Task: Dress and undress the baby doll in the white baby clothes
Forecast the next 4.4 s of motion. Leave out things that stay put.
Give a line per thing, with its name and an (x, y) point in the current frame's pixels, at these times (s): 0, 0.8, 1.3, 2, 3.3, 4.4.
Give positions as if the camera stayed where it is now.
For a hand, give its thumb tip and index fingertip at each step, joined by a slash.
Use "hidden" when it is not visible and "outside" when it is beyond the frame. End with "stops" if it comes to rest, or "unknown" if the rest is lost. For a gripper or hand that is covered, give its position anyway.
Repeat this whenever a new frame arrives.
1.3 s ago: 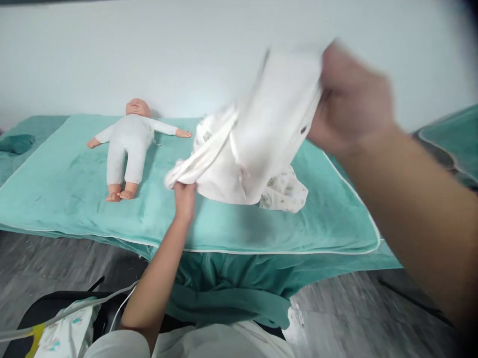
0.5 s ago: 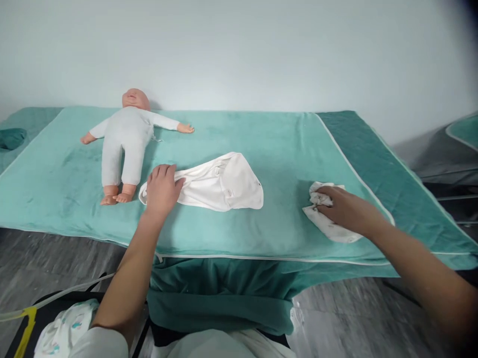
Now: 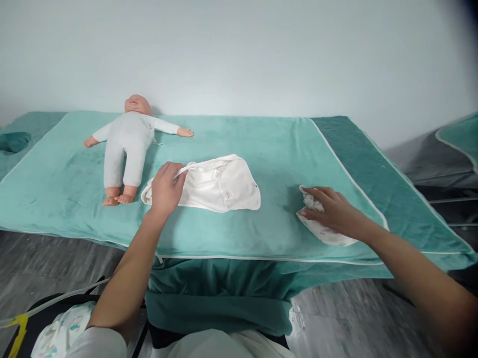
white patterned baby shirt: (212, 185) (229, 176) (231, 171) (234, 176) (225, 163) (224, 166)
left hand: (184, 171)/(186, 171) (181, 170)/(184, 164) (166, 161)/(166, 147) (154, 164)/(152, 156) (209, 148)/(200, 137) (208, 146)/(201, 140)
right hand: (301, 208)/(301, 188) (277, 145)/(249, 125) (300, 147)/(265, 123) (310, 154)/(294, 150) (236, 152)/(247, 134) (234, 147)/(243, 139)

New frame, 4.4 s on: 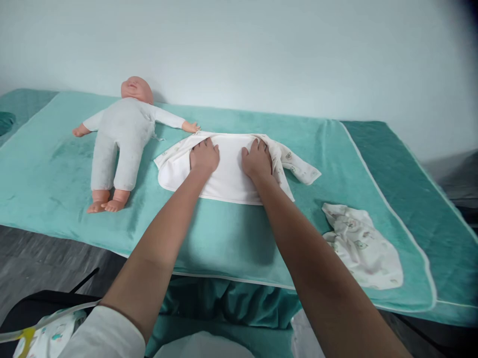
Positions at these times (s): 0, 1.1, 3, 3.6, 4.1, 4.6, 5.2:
white patterned baby shirt: (232, 169) (227, 165) (198, 171) (198, 171) (198, 171) (213, 176) (210, 177)
baby doll: (125, 129) (125, 129) (139, 137) (243, 163) (244, 176) (253, 174) (251, 172)
left hand: (216, 146)/(207, 137) (219, 173)/(212, 163) (116, 136)/(124, 134) (234, 174)/(228, 158) (220, 175)/(218, 169) (198, 159)/(196, 152) (197, 155)/(198, 157)
right hand: (245, 149)/(257, 140) (227, 176)/(236, 160) (134, 92)/(150, 98) (247, 113)/(257, 111) (206, 140)/(205, 130) (205, 143)/(201, 137) (205, 148)/(208, 143)

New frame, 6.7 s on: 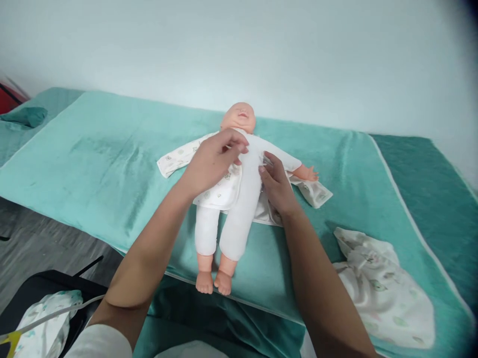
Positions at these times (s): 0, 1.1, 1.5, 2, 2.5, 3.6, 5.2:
white patterned baby shirt: (224, 187) (250, 176) (250, 180) (247, 181) (257, 181) (233, 158) (230, 154)
baby doll: (238, 179) (241, 172) (235, 169) (223, 170) (223, 169) (227, 173) (227, 173)
left hand: (234, 147)/(242, 151) (274, 152)/(286, 146) (271, 148)/(281, 139) (264, 150)/(259, 146) (275, 151)/(268, 143) (232, 125)/(235, 125) (208, 151)/(207, 146)
right hand: (258, 168)/(261, 154) (327, 170)/(337, 166) (275, 169)/(283, 173) (309, 166)/(317, 163) (347, 153)/(340, 151) (224, 187)/(216, 179) (261, 157)/(263, 160)

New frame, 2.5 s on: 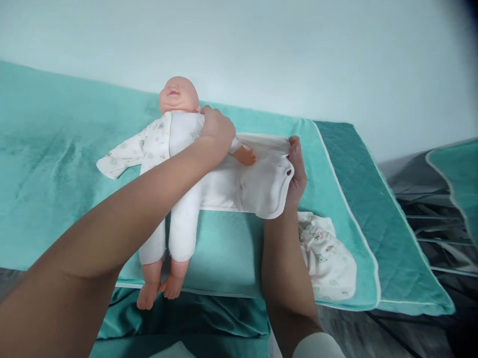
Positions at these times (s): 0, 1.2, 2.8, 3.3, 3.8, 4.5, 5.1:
white patterned baby shirt: (217, 179) (181, 158) (183, 151) (190, 149) (167, 165) stops
white patterned baby pants: (326, 259) (326, 259) (326, 259) (326, 259) (311, 256) (198, 239) hidden
baby doll: (178, 169) (160, 185) stops
left hand: (236, 142)/(229, 134) (188, 115)/(190, 116) (162, 147)/(162, 141) (117, 145)/(110, 138) (183, 286)/(193, 257) (191, 235)/(194, 224) unknown
right hand: (295, 144)/(290, 141) (178, 192)/(169, 183) (221, 151)/(224, 153) (253, 166)/(257, 165) (303, 255)/(314, 234) (205, 242)/(217, 207) unknown

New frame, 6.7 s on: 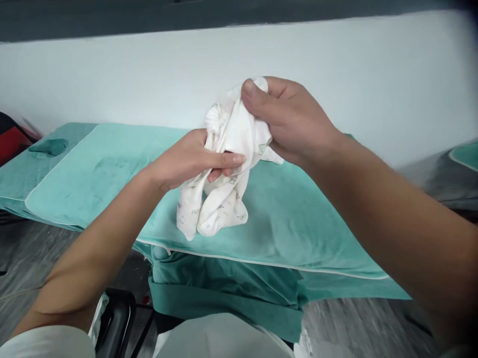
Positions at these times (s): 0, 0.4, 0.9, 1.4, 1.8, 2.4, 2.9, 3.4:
white patterned baby pants: (224, 161) (220, 163) (214, 162) (217, 167) (227, 185) (223, 214) (220, 186) (215, 179)
left hand: (252, 153)/(233, 157) (214, 123)/(223, 136) (223, 132)/(227, 136) (219, 152)/(221, 142) (223, 183)/(225, 178) (235, 199)/(235, 197) (226, 170)/(226, 167) (230, 162)/(228, 164)
right hand: (237, 86)/(239, 118) (222, 153)/(226, 155) (226, 147)/(218, 158) (225, 172)/(216, 169) (240, 170)/(230, 167) (234, 206)/(231, 202) (243, 180)/(246, 180) (224, 176)/(225, 166)

